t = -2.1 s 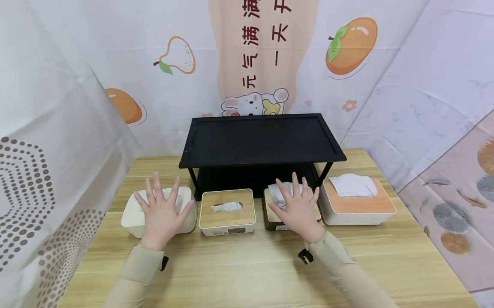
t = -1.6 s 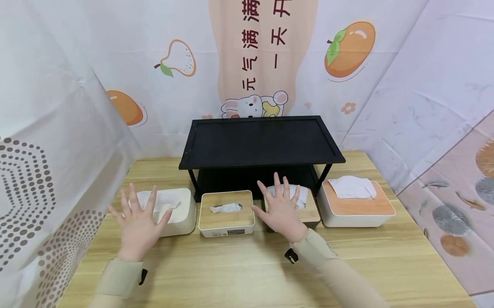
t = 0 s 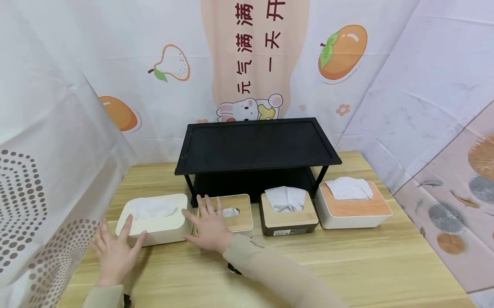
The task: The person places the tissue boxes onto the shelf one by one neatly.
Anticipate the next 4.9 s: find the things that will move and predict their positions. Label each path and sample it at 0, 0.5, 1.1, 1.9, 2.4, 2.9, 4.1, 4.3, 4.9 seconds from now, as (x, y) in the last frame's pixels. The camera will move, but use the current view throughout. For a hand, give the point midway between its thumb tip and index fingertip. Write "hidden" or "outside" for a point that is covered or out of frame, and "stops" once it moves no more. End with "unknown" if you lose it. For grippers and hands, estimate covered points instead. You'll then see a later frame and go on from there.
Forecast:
cream tissue box: (154, 219) (154, 219) (153, 219) (150, 207) (153, 202) (162, 198) (207, 163) (209, 159) (213, 147)
left hand: (132, 225) (132, 226) (135, 228) (131, 222) (130, 222) (133, 221) (179, 176) (183, 171) (189, 149)
right hand: (178, 224) (170, 225) (169, 226) (165, 217) (174, 213) (186, 208) (227, 173) (230, 168) (231, 148)

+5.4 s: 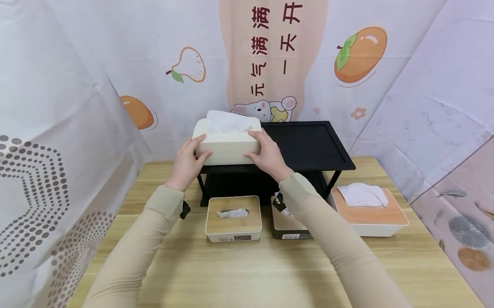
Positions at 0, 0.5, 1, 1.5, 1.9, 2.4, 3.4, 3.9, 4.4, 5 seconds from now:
left hand: (206, 143) (207, 138) (207, 136) (205, 139) (204, 151) (211, 179) (214, 215) (218, 226) stops
right hand: (244, 143) (244, 139) (243, 136) (252, 140) (255, 152) (254, 181) (249, 222) (248, 226) (244, 225) (242, 226)

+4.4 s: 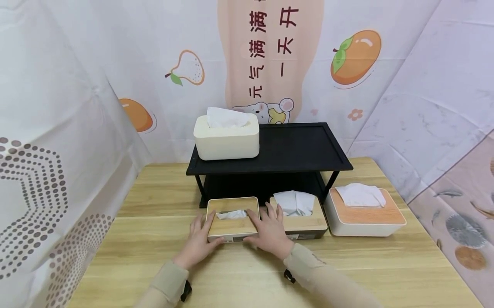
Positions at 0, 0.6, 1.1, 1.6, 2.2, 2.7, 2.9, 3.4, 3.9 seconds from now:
white tissue box with bamboo lid: (232, 220) (232, 220) (227, 216) (227, 208) (239, 200) (259, 192) (269, 188) (287, 180) (296, 174)
left hand: (216, 226) (215, 227) (210, 226) (209, 220) (221, 218) (238, 209) (247, 204) (265, 196) (276, 189)
right hand: (243, 226) (241, 227) (239, 223) (241, 218) (255, 215) (277, 207) (288, 202) (305, 196) (313, 191)

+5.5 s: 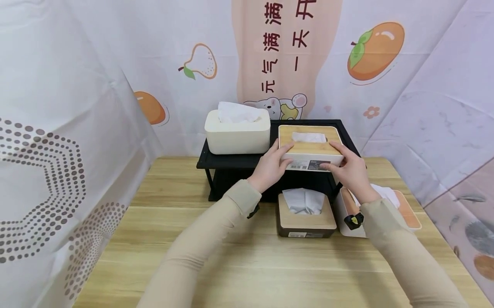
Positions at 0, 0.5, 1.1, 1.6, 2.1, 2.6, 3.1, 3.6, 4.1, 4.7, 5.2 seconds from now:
white tissue box with bamboo lid: (310, 147) (310, 142) (310, 138) stops
left hand: (293, 151) (292, 145) (292, 140) (292, 136) (292, 136) (295, 132) (299, 152) (296, 183) (292, 198) (289, 213) (291, 223)
right hand: (326, 154) (325, 147) (325, 143) (324, 140) (325, 140) (329, 140) (331, 157) (326, 184) (322, 203) (321, 219) (321, 225)

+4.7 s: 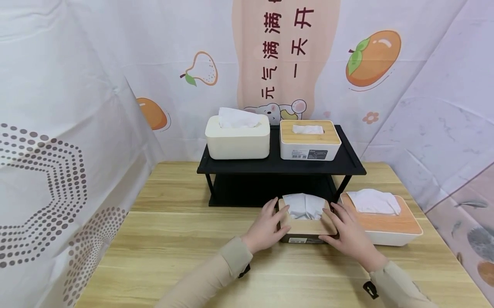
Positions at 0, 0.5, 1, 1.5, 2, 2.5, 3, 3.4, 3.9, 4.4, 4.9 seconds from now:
dark brown tissue box with wooden lid: (306, 220) (305, 220) (306, 219) (298, 219) (295, 219) (295, 219) (293, 217) (281, 212) (259, 204) (245, 204) (241, 203)
left hand: (289, 218) (291, 228) (290, 228) (282, 228) (277, 228) (278, 228) (276, 227) (265, 222) (245, 214) (231, 213) (227, 211)
right hand: (321, 224) (322, 230) (318, 231) (311, 232) (307, 230) (308, 229) (306, 228) (293, 223) (272, 214) (256, 212) (252, 210)

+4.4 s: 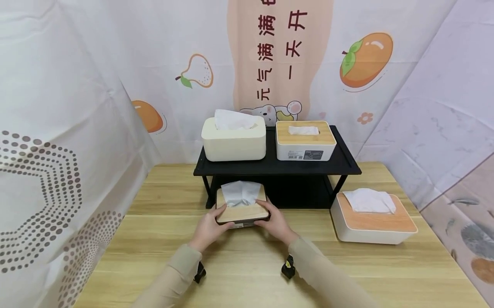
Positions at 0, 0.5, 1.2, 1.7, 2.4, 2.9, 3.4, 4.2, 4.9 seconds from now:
dark brown tissue box with wooden lid: (242, 205) (238, 205) (236, 198) (237, 194) (237, 194) (236, 192) (237, 188) stops
left hand: (228, 214) (224, 213) (223, 203) (222, 202) (228, 219) (228, 221) (230, 212) (230, 205) (231, 208)
right hand: (253, 213) (249, 212) (249, 204) (251, 203) (246, 220) (248, 223) (247, 212) (246, 207) (254, 208)

